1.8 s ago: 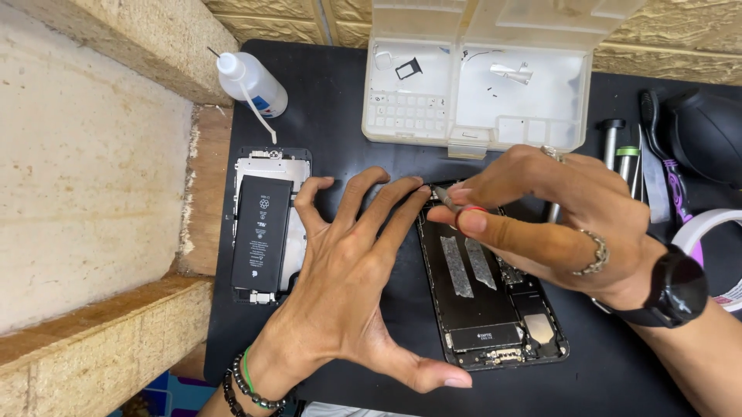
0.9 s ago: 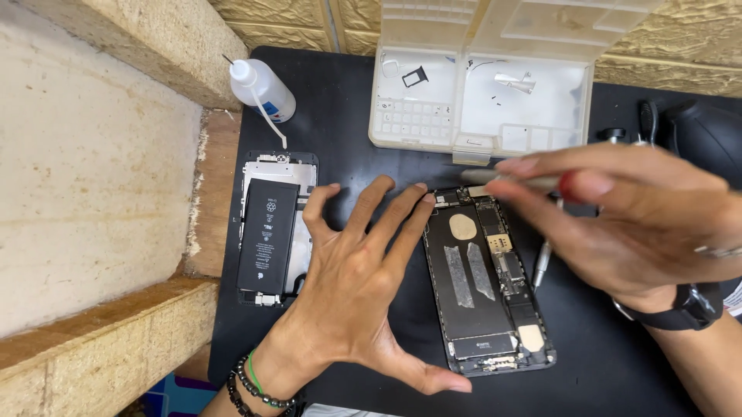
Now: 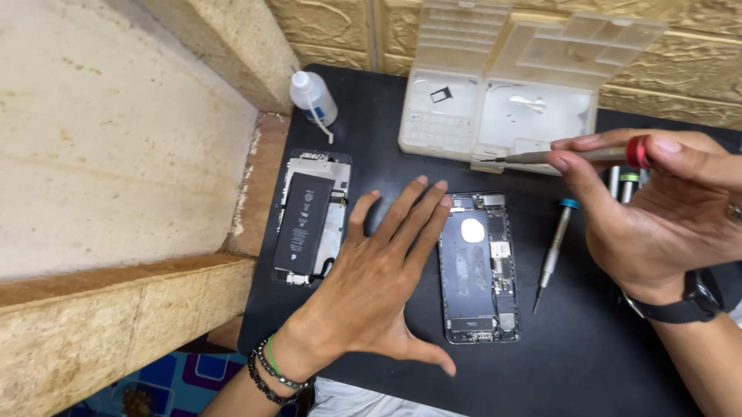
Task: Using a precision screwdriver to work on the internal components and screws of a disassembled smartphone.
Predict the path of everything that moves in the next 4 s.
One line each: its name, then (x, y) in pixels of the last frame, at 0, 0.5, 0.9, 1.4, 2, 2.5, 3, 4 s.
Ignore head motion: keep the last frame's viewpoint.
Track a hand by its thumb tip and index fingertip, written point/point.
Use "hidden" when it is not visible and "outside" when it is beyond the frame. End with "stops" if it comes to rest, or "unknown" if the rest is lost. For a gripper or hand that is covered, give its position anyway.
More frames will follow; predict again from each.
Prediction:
red-capped precision screwdriver: (568, 156) (521, 189) (456, 211) (491, 175) (511, 171) (450, 202) (445, 200) (576, 134)
left hand: (462, 372)/(444, 203) (380, 253)/(388, 235) (378, 257)/(384, 240) (381, 259)/(387, 236) (380, 253)/(387, 236) (376, 254)/(385, 236) (376, 254)/(384, 238) (473, 193)/(470, 178)
right hand: (556, 139)/(653, 141) (508, 185)/(583, 162) (441, 225)/(494, 208) (486, 179)/(538, 153) (503, 167)/(562, 135) (440, 212)/(481, 173) (436, 204)/(472, 166) (583, 126)/(674, 77)

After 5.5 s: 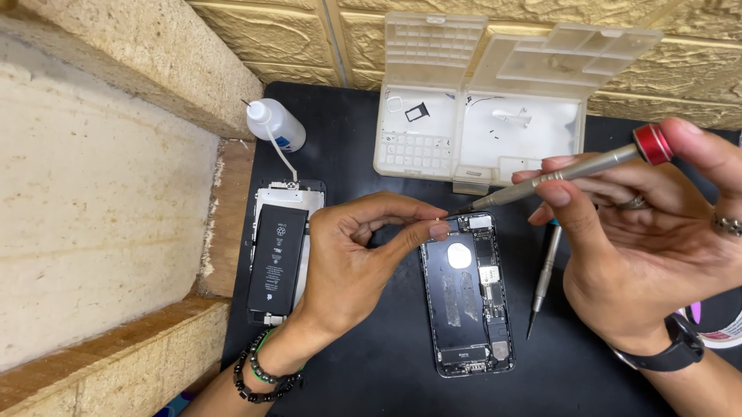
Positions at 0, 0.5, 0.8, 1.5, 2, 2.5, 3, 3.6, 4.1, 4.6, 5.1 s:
red-capped precision screwdriver: (559, 177) (556, 179) (554, 180) (551, 185) (535, 185) (489, 204) (485, 206) (459, 214) (443, 222) (449, 225) (454, 228)
left hand: (444, 226)/(441, 218) (444, 226)/(442, 218) (446, 226)/(443, 218) (444, 224)/(442, 214) (423, 222)/(430, 210) (404, 262)/(428, 229) (402, 265)/(426, 227) (405, 265)/(428, 228) (403, 257)/(435, 231) (407, 246)/(427, 240) (414, 251)/(435, 245)
right hand: (553, 169)/(668, 121) (549, 176)/(657, 124) (549, 174)/(657, 129) (539, 177)/(652, 129) (527, 181)/(619, 146) (480, 208)/(540, 185) (476, 207)/(530, 191) (460, 219)/(499, 205) (449, 230)/(455, 211) (457, 217)/(462, 219) (448, 229)/(462, 217)

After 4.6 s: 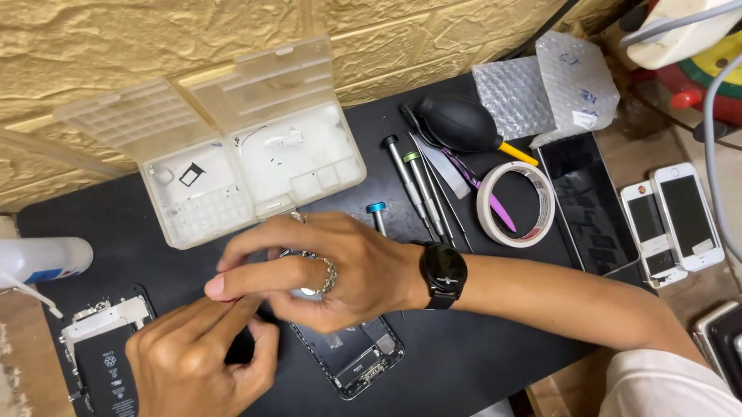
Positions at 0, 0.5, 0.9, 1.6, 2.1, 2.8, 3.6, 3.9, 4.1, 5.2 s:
red-capped precision screwdriver: (241, 280) (247, 281) (253, 263) (245, 269) (251, 274) (256, 269) (264, 258) (274, 251) (284, 240) (333, 202)
left hand: (243, 307)/(259, 291) (247, 310)/(265, 293) (245, 324)/(266, 280) (243, 325)/(259, 280) (244, 326)/(256, 279) (220, 319)/(232, 281) (220, 315)/(230, 275) (232, 317)/(242, 273) (244, 317)/(255, 273) (239, 316)/(256, 274)
right hand: (254, 265)/(222, 281) (252, 280)/(235, 273) (263, 277)/(238, 247) (268, 280)/(235, 256) (260, 287)/(243, 261) (263, 282)/(248, 250) (276, 263)/(264, 244) (279, 259)/(272, 222) (289, 235)/(279, 209) (330, 206)/(335, 153)

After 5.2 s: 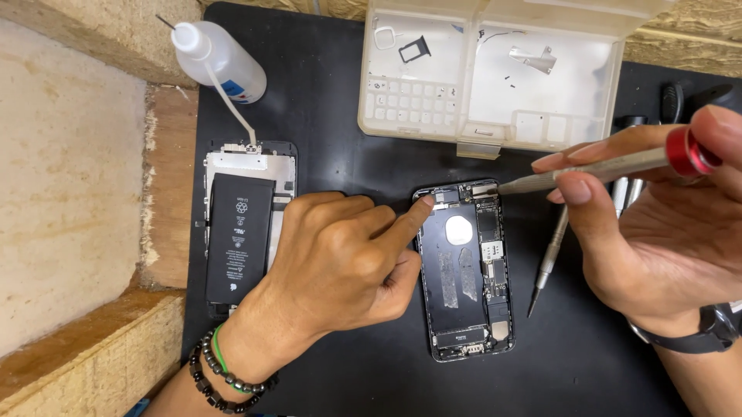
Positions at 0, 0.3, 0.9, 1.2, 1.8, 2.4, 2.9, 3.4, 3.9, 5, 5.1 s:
red-capped precision screwdriver: (597, 171) (608, 177) (600, 186) (602, 181) (569, 195) (561, 198) (565, 206) (560, 216) (637, 248) (639, 228) (620, 213)
left hand: (387, 238)/(426, 203) (388, 239)/(432, 201) (393, 236)/(434, 201) (388, 235)/(427, 205) (390, 240)/(423, 205) (394, 242)/(423, 206) (392, 243)/(422, 207) (391, 243)/(421, 207) (400, 237)/(426, 209) (454, 230)/(446, 230) (447, 220)/(443, 225)
right hand: (565, 171)/(690, 114) (576, 170)/(692, 137) (572, 177)/(691, 155) (565, 174)/(676, 156) (624, 193)/(557, 197) (587, 197)/(557, 196) (587, 220)/(557, 201) (633, 235)/(563, 210) (605, 221)/(622, 236) (618, 215)/(696, 219) (603, 209)/(728, 203)

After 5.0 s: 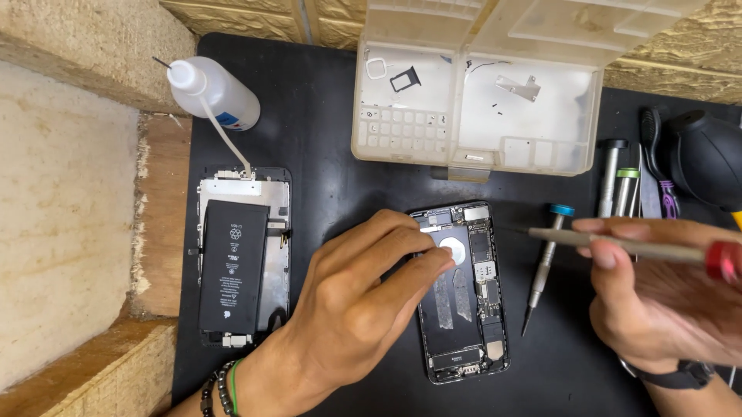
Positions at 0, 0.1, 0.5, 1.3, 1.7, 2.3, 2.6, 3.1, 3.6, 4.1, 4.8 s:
red-capped precision screwdriver: (626, 247) (607, 233) (590, 227) (557, 238) (569, 236) (574, 237) (575, 236) (576, 234) (586, 232) (615, 229) (513, 212)
left hand: (450, 253)/(442, 254) (443, 244)/(439, 249) (435, 238)/(440, 245) (428, 230)/(418, 229) (422, 224)/(412, 225) (423, 223)/(412, 229) (426, 224)/(416, 228) (426, 227)/(415, 231) (425, 225)/(415, 232) (413, 232)/(407, 244) (374, 242)/(401, 248)
right hand: (605, 234)/(678, 239) (591, 228)/(707, 224) (569, 213)/(699, 236) (611, 246)/(557, 235) (524, 219)/(662, 236) (533, 227)/(663, 245) (536, 225)/(660, 236) (541, 229)/(658, 241) (545, 219)/(684, 241) (559, 218)/(713, 215) (475, 199)/(593, 201)

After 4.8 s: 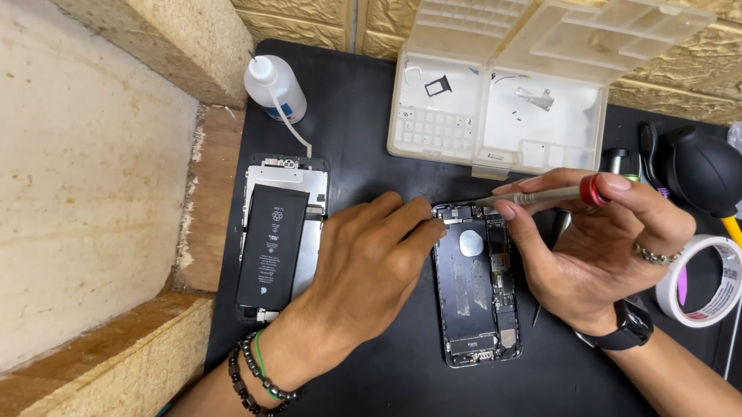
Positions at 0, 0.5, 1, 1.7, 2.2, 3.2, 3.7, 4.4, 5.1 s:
red-capped precision screwdriver: (536, 198) (525, 204) (520, 203) (506, 204) (510, 206) (509, 205) (505, 195) (505, 195) (513, 206)
left hand: (407, 226)/(432, 232) (405, 218)/(430, 230) (410, 217)/(432, 230) (406, 221)/(433, 228) (405, 222)/(433, 226) (405, 220)/(434, 227) (410, 219)/(433, 227) (432, 192)/(430, 206) (428, 190)/(431, 199)
right hand: (500, 190)/(607, 184) (488, 203)/(586, 190) (486, 201)/(578, 187) (489, 215)/(550, 189) (484, 212)/(531, 186) (479, 213)/(557, 181) (486, 214)/(564, 178) (496, 197)/(544, 170) (478, 213)/(510, 218)

